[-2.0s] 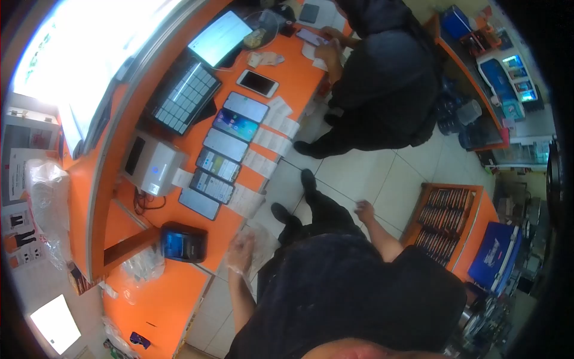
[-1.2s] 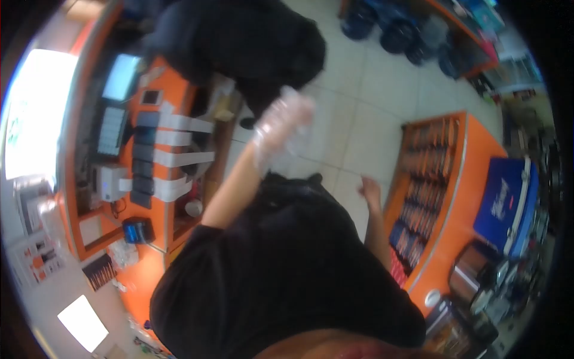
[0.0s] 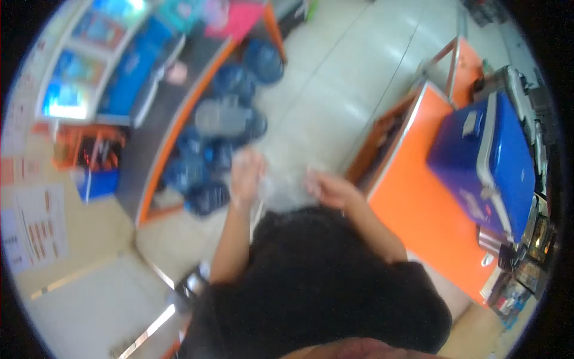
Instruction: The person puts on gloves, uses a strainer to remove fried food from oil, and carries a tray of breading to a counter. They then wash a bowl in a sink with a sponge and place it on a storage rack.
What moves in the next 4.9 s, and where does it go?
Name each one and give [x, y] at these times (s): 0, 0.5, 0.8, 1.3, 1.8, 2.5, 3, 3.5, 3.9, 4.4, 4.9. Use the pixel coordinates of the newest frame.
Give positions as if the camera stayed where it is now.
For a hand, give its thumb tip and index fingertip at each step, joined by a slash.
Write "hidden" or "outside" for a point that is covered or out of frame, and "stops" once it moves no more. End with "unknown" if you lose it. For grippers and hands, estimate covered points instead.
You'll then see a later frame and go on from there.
left hand: [258, 155]/[256, 166] outside outside outside outside unknown
right hand: [310, 171]/[302, 177] [327, 13]/[321, 13] outside outside outside unknown

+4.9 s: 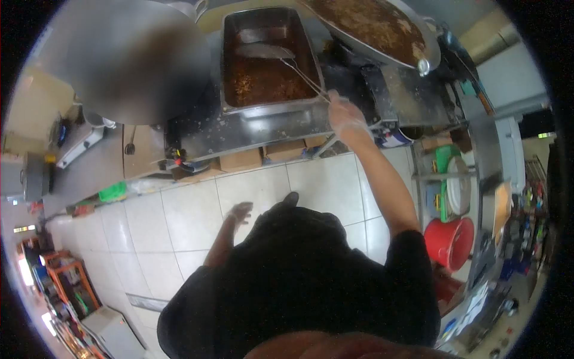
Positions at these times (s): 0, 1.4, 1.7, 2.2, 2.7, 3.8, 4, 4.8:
long-handled metal mesh strainer: [272, 54] [385, 31] [375, 24] [388, 11] [408, 33] [387, 6] [388, 3] outside
left hand: [251, 206]/[252, 203] [336, 213]/[333, 211] [343, 216]/[338, 214] [334, 221]/[331, 218] [328, 221]/[325, 218] [351, 232]/[349, 231] [344, 235]/[341, 233] [335, 234]/[331, 232]
right hand: [338, 108]/[336, 99] [434, 54]/[434, 52] [428, 44]/[430, 44] [449, 42]/[443, 34] [461, 62]/[456, 60] [446, 36]/[443, 29] [458, 37]/[453, 29] [469, 47]/[466, 50]

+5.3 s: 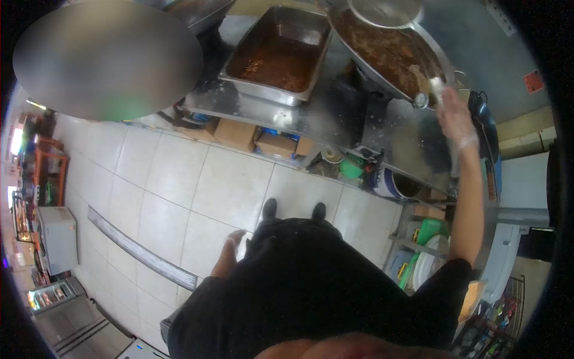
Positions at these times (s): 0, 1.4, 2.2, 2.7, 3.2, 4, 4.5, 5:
round white bucket lid: [431, 260] [431, 260] hidden hidden [393, 325] [387, 326] [397, 333] [397, 333]
left hand: [244, 230]/[245, 231] [375, 354]/[375, 352] [407, 272]/[409, 272] [427, 270]/[425, 269] [405, 318]/[407, 316] [394, 315]/[390, 310] [389, 354]/[381, 347] [398, 348]/[390, 344]
right hand: [444, 95]/[441, 86] [377, 350]/[378, 336] [355, 330]/[354, 326] [339, 330]/[337, 325] [346, 338]/[341, 332] [336, 341]/[334, 337] [394, 352]/[391, 352] [402, 352]/[399, 352]

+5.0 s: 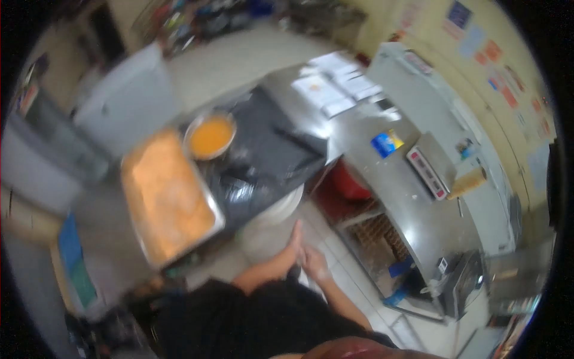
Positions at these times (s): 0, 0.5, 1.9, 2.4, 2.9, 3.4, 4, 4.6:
metal tray of orange breading: [169, 197] [169, 197] [169, 197] [168, 197] [179, 223] [362, 333] outside outside
left hand: [296, 221]/[299, 222] [248, 239]/[258, 237] [184, 266]/[188, 265] [141, 233]/[141, 228] [142, 278]/[130, 263] [319, 349]/[328, 337] outside outside
right hand: [300, 253]/[302, 251] [272, 267]/[273, 265] [249, 236]/[250, 229] [196, 194]/[203, 187] [240, 237]/[242, 231] outside outside unknown

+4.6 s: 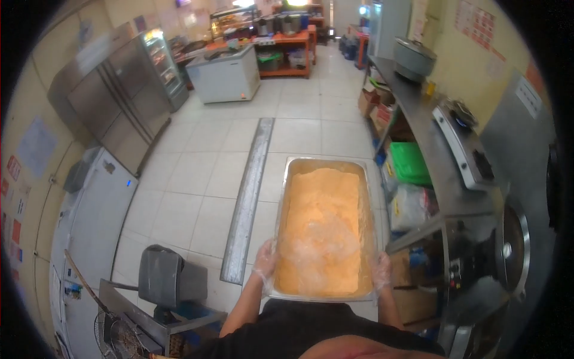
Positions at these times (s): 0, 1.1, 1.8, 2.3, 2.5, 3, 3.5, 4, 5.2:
metal tray of orange breading: [325, 229] [163, 129] [105, 150] [93, 155] [90, 157] [90, 159] [92, 162] [95, 162] [87, 164]
gray plastic tub: [79, 172] [79, 172] [79, 172] [79, 172] [79, 172] [79, 172] [64, 176] [59, 219] [65, 245]
left hand: [279, 254]/[278, 239] [148, 142]/[147, 138] [96, 156]/[95, 156] [85, 162]/[84, 163] [82, 163]/[82, 164] [74, 167]/[77, 171] [64, 175]/[65, 178] [59, 225]/[59, 229] [64, 202]/[65, 202]
right hand: [369, 258]/[374, 261] [183, 112]/[185, 111] [113, 132]/[115, 131] [95, 138]/[97, 137] [92, 140]/[94, 139] [91, 146]/[93, 145] [92, 149]/[94, 149] [95, 150]/[98, 149] [80, 177]/[81, 178]

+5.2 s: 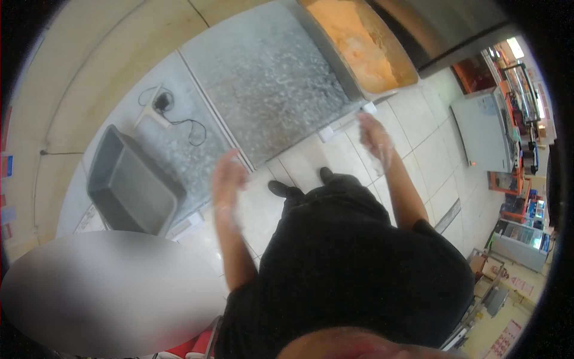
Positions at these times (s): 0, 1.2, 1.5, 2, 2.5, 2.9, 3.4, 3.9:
left hand: [237, 166]/[234, 154] [382, 304]/[380, 306] [408, 324]/[407, 326] [396, 330]/[391, 327] [381, 334]/[377, 333] [408, 325]/[407, 322] [419, 300]/[418, 297] [425, 298]/[424, 297]
right hand: [363, 117]/[359, 117] [393, 288]/[383, 288] [413, 322]/[405, 332] [407, 337]/[404, 338] [375, 329]/[374, 328] [348, 325]/[345, 325] [360, 313]/[355, 312] [372, 321]/[370, 322]

